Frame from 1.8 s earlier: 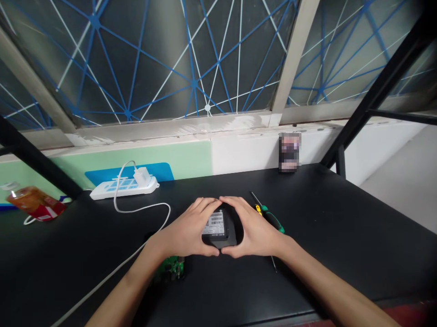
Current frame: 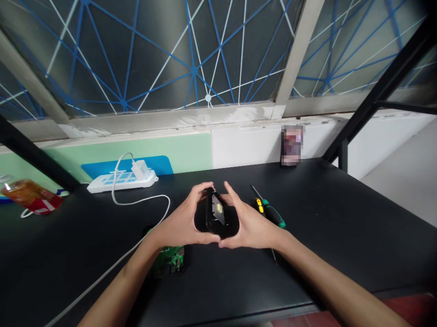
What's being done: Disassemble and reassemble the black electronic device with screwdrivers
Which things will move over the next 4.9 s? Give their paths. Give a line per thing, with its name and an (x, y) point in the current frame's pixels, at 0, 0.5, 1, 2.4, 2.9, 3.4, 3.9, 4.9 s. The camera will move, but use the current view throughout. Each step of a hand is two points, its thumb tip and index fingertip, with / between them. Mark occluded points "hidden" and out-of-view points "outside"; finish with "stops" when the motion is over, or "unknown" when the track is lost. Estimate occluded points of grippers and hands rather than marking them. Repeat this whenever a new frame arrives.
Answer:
black device cover with metal plate: (216, 213) (215, 213) (216, 207) (224, 200) (224, 201) (223, 203) (214, 230) (218, 239)
left hand: (220, 243)/(213, 183) (215, 239)/(208, 180) (211, 228)/(206, 180) (205, 208)/(211, 198) (205, 211)/(211, 202) (206, 214)/(211, 195) (205, 264)/(209, 207) (211, 273)/(214, 213)
right hand: (221, 247)/(227, 181) (224, 245)/(227, 182) (221, 235)/(227, 180) (223, 217)/(239, 177) (223, 217)/(238, 177) (224, 222)/(233, 176) (228, 258)/(216, 195) (245, 193)/(251, 187)

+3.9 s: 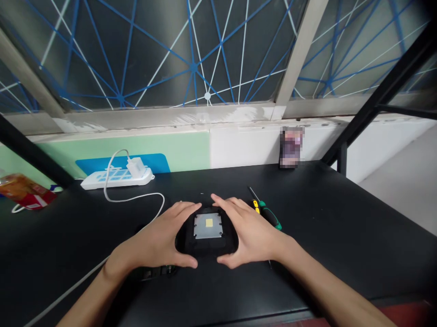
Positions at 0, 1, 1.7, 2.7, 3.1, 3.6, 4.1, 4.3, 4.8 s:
black device cover with metal plate: (208, 231) (213, 240) (210, 231) (216, 240) (215, 239) (218, 243) stops
yellow and black screwdriver: (257, 210) (257, 210) (261, 229) (264, 222) (247, 202) (238, 202) (238, 201) (237, 201) (231, 204)
left hand: (198, 266)/(205, 207) (204, 276)/(210, 213) (201, 259)/(202, 211) (207, 271)/(207, 218) (208, 273)/(209, 215) (214, 281)/(213, 217) stops
right hand: (222, 260)/(212, 195) (242, 194)/(248, 188) (251, 204)/(258, 203) (248, 204)/(249, 199) (244, 188)/(242, 178) (242, 198)/(248, 182) (243, 199)/(253, 183) (241, 200)/(252, 183) (238, 203)/(243, 186)

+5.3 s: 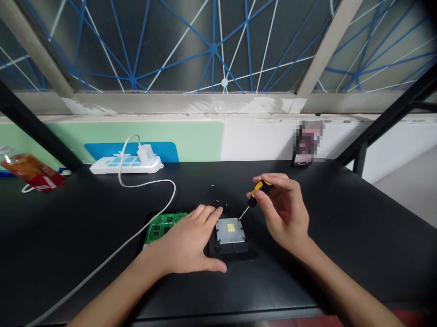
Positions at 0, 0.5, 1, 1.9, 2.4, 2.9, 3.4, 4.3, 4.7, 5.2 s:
right hand: (257, 193)/(261, 179) (256, 200)/(252, 185) (247, 198)/(256, 175) (252, 197)/(253, 182) (249, 195)/(253, 179) (251, 201)/(251, 183) (252, 199)/(249, 184) (259, 197)/(255, 182) (252, 198)/(254, 182) (250, 198)/(255, 183)

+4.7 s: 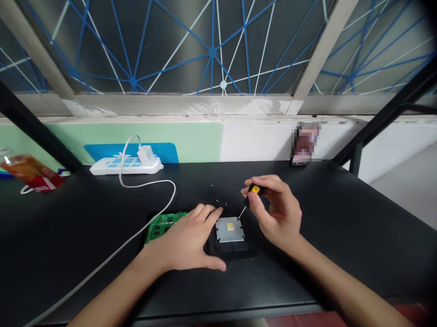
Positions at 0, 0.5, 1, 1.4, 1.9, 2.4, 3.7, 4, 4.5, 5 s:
right hand: (251, 197)/(253, 181) (249, 197)/(254, 182) (246, 198)/(253, 183) (264, 200)/(256, 185) (250, 198)/(255, 182) (243, 201)/(254, 182) (253, 198)/(257, 180) (241, 197)/(252, 179) (248, 194)/(252, 172) (253, 190)/(257, 166)

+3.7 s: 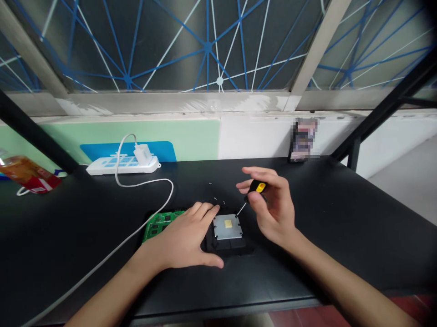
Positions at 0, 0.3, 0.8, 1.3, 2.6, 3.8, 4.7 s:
yellow and black screwdriver: (252, 193) (252, 193) (250, 191) (251, 187) (246, 182) (250, 182) (252, 197)
left hand: (226, 267)/(222, 208) (226, 266)/(223, 207) (226, 268)/(222, 208) (224, 266)/(221, 208) (228, 263)/(225, 210) (223, 243)/(222, 206) (226, 272)/(226, 214)
right hand: (250, 195)/(253, 176) (239, 193)/(248, 175) (245, 191)/(248, 168) (250, 186)/(253, 162) (249, 181)/(261, 165) (253, 181)/(267, 163) (246, 195)/(250, 174)

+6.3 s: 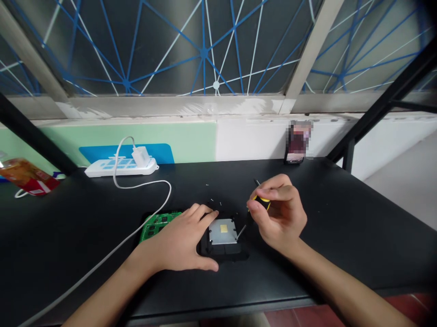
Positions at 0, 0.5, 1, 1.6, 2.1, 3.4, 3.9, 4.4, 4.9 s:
yellow and black screwdriver: (255, 208) (253, 215) (252, 214) (252, 214) (255, 218) (247, 206) (250, 216) (249, 211) (248, 210)
right hand: (248, 201)/(259, 197) (270, 206)/(253, 204) (236, 210)/(246, 201) (241, 219)/(248, 203) (266, 219)/(253, 205) (240, 209)/(245, 200) (236, 215)/(245, 202) (256, 209)/(246, 197) (239, 209)/(243, 194)

